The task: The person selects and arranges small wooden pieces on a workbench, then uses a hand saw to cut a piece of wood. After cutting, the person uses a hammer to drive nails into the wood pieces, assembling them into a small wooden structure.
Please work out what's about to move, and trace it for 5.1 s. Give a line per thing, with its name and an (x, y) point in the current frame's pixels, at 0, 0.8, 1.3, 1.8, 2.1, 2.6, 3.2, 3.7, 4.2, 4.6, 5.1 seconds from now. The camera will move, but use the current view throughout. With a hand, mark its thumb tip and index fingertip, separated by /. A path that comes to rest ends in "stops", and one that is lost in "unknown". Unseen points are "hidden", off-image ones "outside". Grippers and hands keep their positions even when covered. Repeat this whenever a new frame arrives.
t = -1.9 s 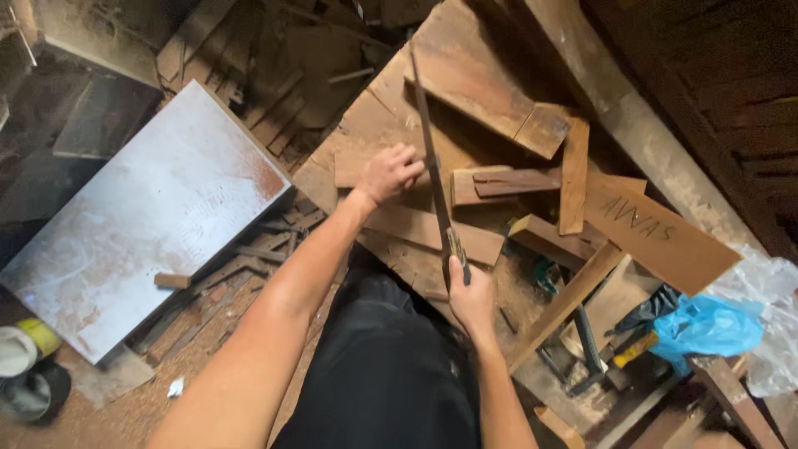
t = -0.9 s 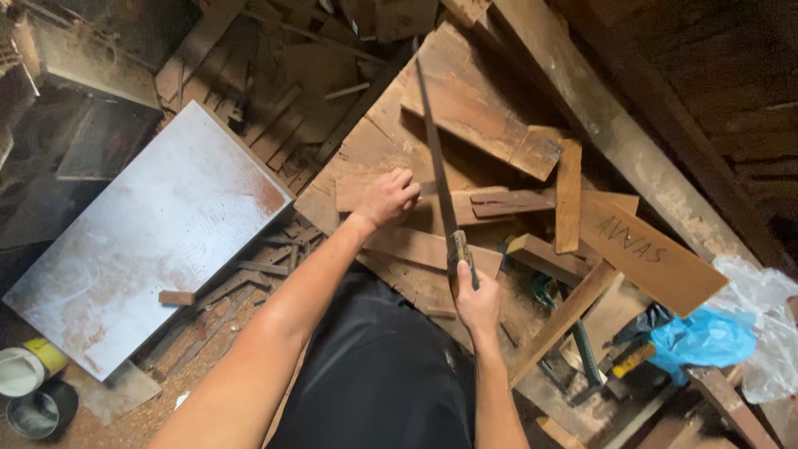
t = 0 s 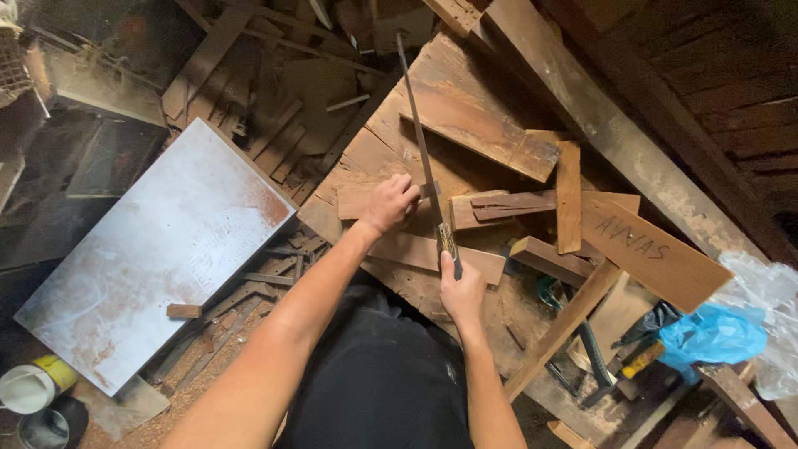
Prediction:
hand saw: (428, 178) (435, 214) (440, 218) (441, 216) (430, 172) (428, 175) (431, 175) (430, 176) (433, 181) (435, 193) (437, 203)
right hand: (445, 253)/(447, 272) (457, 289)/(460, 310) (466, 292)/(470, 312) (462, 287)/(467, 306) (449, 242)/(455, 264) (449, 245)/(453, 267) (452, 244)/(456, 266) (448, 248)/(454, 269) (456, 250)/(461, 271) (457, 271)/(459, 286) (458, 275)/(464, 297)

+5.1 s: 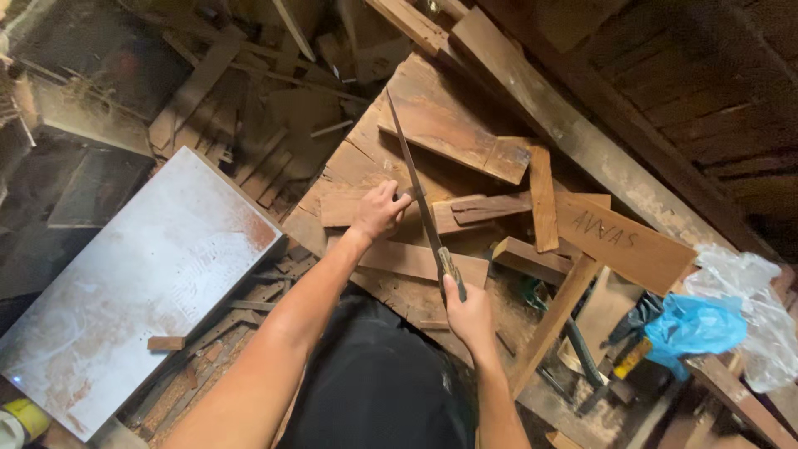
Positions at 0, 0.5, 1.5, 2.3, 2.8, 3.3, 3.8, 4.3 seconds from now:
hand saw: (424, 210) (413, 203) (411, 176) (411, 185) (405, 187) (408, 176) (396, 167) (404, 180)
small dark wood block: (405, 196) (401, 200) (395, 200) (394, 198) (394, 193) (394, 187) stops
left hand: (400, 206)/(409, 198) (396, 215)/(397, 212) (394, 208)/(400, 193) (394, 214)/(390, 191) (389, 184)/(385, 176) (384, 180)/(382, 172) (383, 180)/(376, 162) (381, 180)/(374, 158)
right hand: (447, 278)/(453, 300) (443, 277)/(447, 293) (431, 254)/(433, 275) (430, 263)/(435, 284) (422, 259)/(424, 272) (427, 255)/(430, 278) (417, 241)/(421, 260) (420, 251)/(423, 270)

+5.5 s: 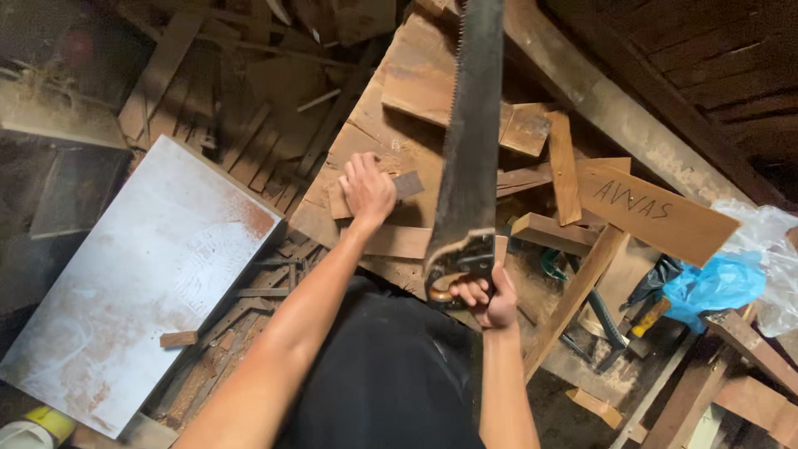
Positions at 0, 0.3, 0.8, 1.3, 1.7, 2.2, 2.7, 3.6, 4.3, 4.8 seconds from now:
hand saw: (471, 143) (502, 166) (493, 159) (497, 163) (465, 159) (412, 157) (415, 178) (423, 188) (489, 175) (485, 175)
small dark wood block: (397, 188) (396, 184) (396, 184) (396, 184) (396, 184) (410, 184) (415, 185) (415, 193) (436, 168) (444, 162)
left hand: (383, 170)/(375, 156) (415, 165)/(439, 166) (458, 199)/(468, 209) (459, 209)/(472, 208) (410, 177)/(413, 163) (404, 190)/(399, 170) (394, 200)/(400, 180) (407, 209)/(404, 180) (417, 182)/(413, 147) (423, 177)/(413, 160)
right hand: (504, 262)/(489, 287) (510, 276)/(492, 301) (510, 272)/(491, 297) (509, 275)/(491, 300) (495, 259)/(483, 285) (445, 243)/(443, 265) (451, 259)/(456, 281) (458, 267)/(461, 285) (503, 264)/(493, 288) (499, 268)/(489, 290)

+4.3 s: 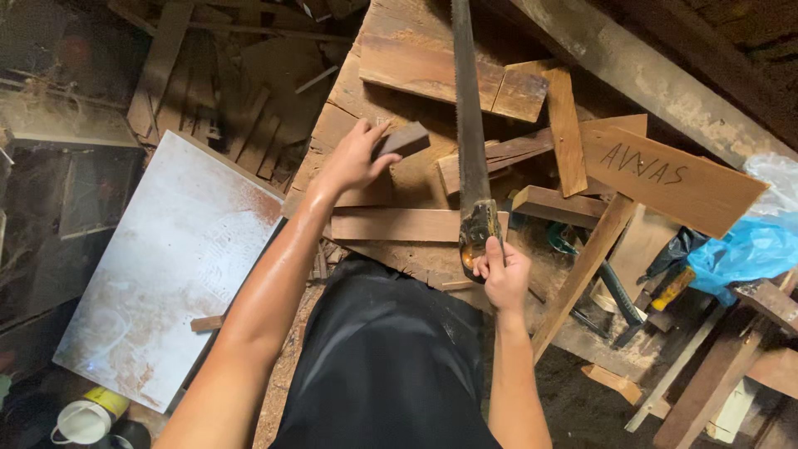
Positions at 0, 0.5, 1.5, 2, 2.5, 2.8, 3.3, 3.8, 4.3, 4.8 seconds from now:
hand saw: (471, 143) (472, 143) (546, 158) (614, 173) (695, 180) (714, 174) (648, 152) (528, 142) (534, 143) (560, 134)
small dark wood block: (399, 143) (414, 135) stops
two wooden slats nailed together: (550, 138) (550, 138) (550, 138) (549, 136) (553, 142) (537, 108) (463, 102) (445, 114) (451, 117) (429, 100)
short pale wood block: (453, 171) (453, 171) (453, 171) (453, 171) (468, 173) (507, 143) (438, 149) (407, 184) (414, 179) (389, 182)
left hand: (396, 159)/(388, 120) (406, 151)/(394, 134) (494, 160)/(498, 135) (534, 193)/(563, 163) (550, 177)/(582, 155) (526, 127)/(542, 90) (437, 82)/(443, 67) (433, 108)/(409, 90) (415, 201)/(399, 135) (390, 188)/(399, 174)
right hand: (492, 240)/(484, 266) (488, 244)/(481, 267) (525, 262)/(506, 283) (560, 290)/(533, 300) (597, 308)/(561, 311) (611, 311)/(568, 309) (584, 284)/(546, 292) (518, 248)/(500, 270) (525, 245)/(505, 265) (539, 253)/(515, 269)

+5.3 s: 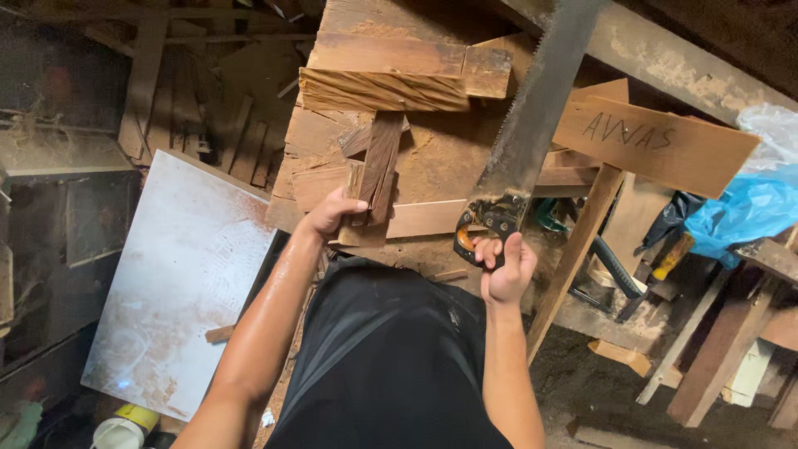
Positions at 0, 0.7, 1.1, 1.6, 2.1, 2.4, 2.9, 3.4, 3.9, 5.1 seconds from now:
hand saw: (531, 125) (551, 122) (528, 105) (540, 112) stops
two wooden slats nailed together: (385, 110) (363, 99) (373, 106) (419, 131) (434, 147) (458, 162) (436, 151) (474, 175) (517, 214) (534, 238)
short pale wood block: (363, 210) (353, 198) (362, 208) (401, 231) (430, 254) (457, 267) (442, 256) (436, 265) (428, 243) (406, 207)
wooden AWAS sign on a stick: (621, 150) (621, 150) (589, 170) (526, 168) (480, 188) stops
claw hammer with black grip: (598, 247) (598, 247) (598, 247) (598, 247) (582, 247) (602, 240) (624, 230) (590, 233) (574, 246) (581, 247)
left hand: (365, 205)/(384, 184) (342, 193)/(378, 159) (349, 201)/(382, 176) (382, 228)/(412, 193) (405, 250)/(426, 201) (433, 264)/(448, 210) (417, 242)/(435, 219) (427, 226)/(435, 239) (423, 213)/(433, 201) (406, 189)/(397, 166)
right hand: (521, 237)/(499, 255) (525, 185)/(512, 204) (483, 177)/(483, 175) (553, 236)/(549, 228) (541, 229)/(555, 220) (558, 242)/(574, 235) (561, 231)/(561, 228) (499, 218)/(518, 225) (480, 217)/(500, 211) (512, 246)/(520, 212)

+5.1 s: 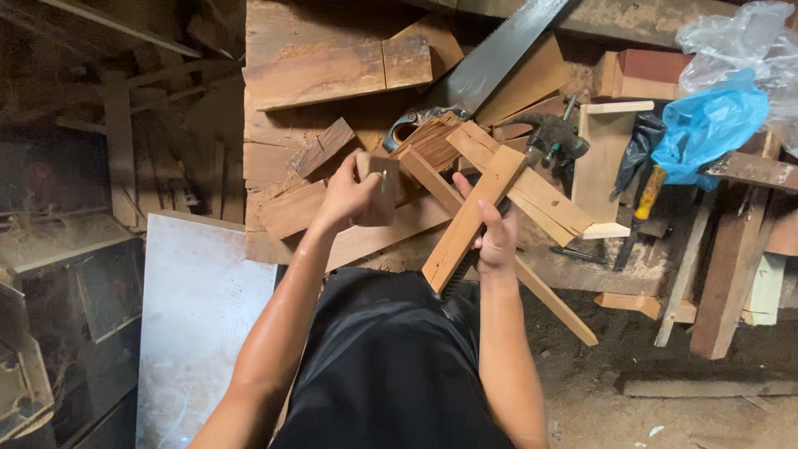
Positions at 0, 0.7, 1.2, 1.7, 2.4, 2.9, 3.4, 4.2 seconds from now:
two wooden slats nailed together: (499, 187) (441, 153) (416, 158) (412, 125) (413, 130) (406, 142) (412, 148) (414, 145)
short pale wood block: (377, 190) (367, 173) stops
claw hammer with black grip: (521, 175) (503, 177) (531, 171) (479, 176) (467, 179) (499, 189) (483, 183) (457, 180)
left hand: (378, 174)/(366, 154) (420, 206)/(437, 197) (404, 199)/(403, 210) (401, 182)/(402, 188) (391, 179)/(404, 160) (385, 174)/(409, 175) (389, 177)/(408, 173) (396, 187)/(402, 179)
right hand: (482, 202)/(488, 168) (457, 198)/(478, 196) (486, 173)/(501, 192) (440, 191)/(450, 183) (438, 200)/(443, 212) (467, 198)/(460, 188) (463, 199)/(460, 209) (447, 198)/(442, 202)

